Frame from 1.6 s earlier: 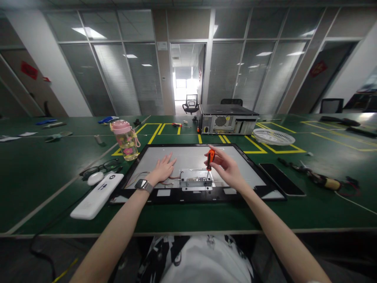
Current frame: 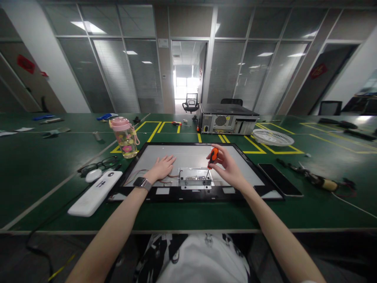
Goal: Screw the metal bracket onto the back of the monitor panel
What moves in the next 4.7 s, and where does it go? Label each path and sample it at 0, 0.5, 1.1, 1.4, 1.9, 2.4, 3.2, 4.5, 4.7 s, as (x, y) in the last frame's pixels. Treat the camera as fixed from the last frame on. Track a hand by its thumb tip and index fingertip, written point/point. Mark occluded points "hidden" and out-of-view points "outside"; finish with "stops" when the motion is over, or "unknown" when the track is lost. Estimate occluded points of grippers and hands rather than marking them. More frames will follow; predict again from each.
orange-handled screwdriver: (211, 160) (212, 162) (212, 161) (211, 162) (212, 161) (212, 159) (200, 164) (194, 165) (193, 164)
right hand: (210, 164)/(211, 146) (210, 166)/(211, 148) (211, 165)/(212, 148) (209, 167)/(209, 148) (211, 166)/(210, 149) (214, 159)/(219, 144) (199, 167)/(205, 153) (195, 169)/(193, 152) (194, 166)/(192, 151)

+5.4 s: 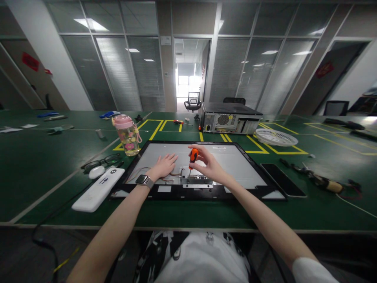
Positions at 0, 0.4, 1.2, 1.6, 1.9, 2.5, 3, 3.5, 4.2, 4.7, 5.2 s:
orange-handled screwdriver: (193, 160) (192, 160) hidden (219, 142) (230, 160) (232, 162) stops
silver metal bracket: (197, 178) (197, 178) (197, 178) (197, 178) (197, 178) (197, 178) (197, 176) (196, 167) (197, 170) (197, 175) (197, 176)
left hand: (173, 164)/(178, 157) (173, 164)/(178, 157) (173, 164)/(178, 157) (173, 164)/(179, 157) (173, 164)/(178, 157) (178, 164)/(180, 159) (182, 183)/(184, 168) (184, 172)/(185, 160) (183, 175)/(185, 162) (182, 181)/(184, 167) (181, 182)/(185, 168)
right hand: (191, 164)/(188, 148) (194, 163)/(190, 146) (195, 162)/(193, 146) (223, 140)/(233, 124) (227, 160)/(221, 155) (220, 160)/(217, 154) (212, 183)/(204, 165) (211, 169)/(207, 159) (209, 175)/(206, 161) (212, 183)/(205, 165) (212, 183)/(206, 168)

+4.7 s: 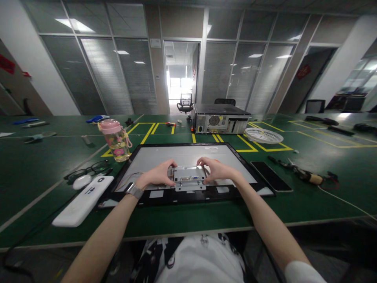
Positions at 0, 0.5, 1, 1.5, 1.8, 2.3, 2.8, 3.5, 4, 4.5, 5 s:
orange-handled screwdriver: (219, 164) (219, 164) (219, 164) (219, 164) (219, 164) (219, 164) (221, 168) (186, 149) (173, 156) (176, 162) (177, 163)
left hand: (175, 185)/(177, 170) (174, 186)/(178, 171) (180, 183)/(184, 170) (181, 184)/(186, 171) (180, 184)/(188, 170) (180, 183)/(189, 173) (180, 169)/(185, 167) (188, 150)/(186, 142) (177, 151)/(172, 139) (183, 158)/(179, 145) (184, 162)/(183, 150)
right hand: (205, 184)/(198, 166) (205, 184)/(198, 169) (202, 184)/(195, 169) (200, 183)/(192, 172) (201, 181)/(191, 175) (199, 182)/(190, 177) (215, 170)/(217, 167) (187, 157)/(185, 155) (205, 166)/(202, 160) (205, 166)/(202, 160) (201, 168)/(197, 168)

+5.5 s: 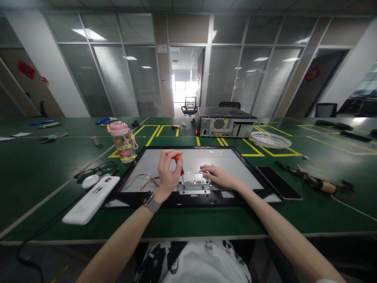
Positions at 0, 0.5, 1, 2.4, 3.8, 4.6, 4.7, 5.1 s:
left hand: (179, 157)/(182, 155) (178, 160)/(184, 159) (181, 160)/(184, 157) (174, 163)/(182, 157) (176, 160)/(184, 155) (180, 161)/(186, 155) stops

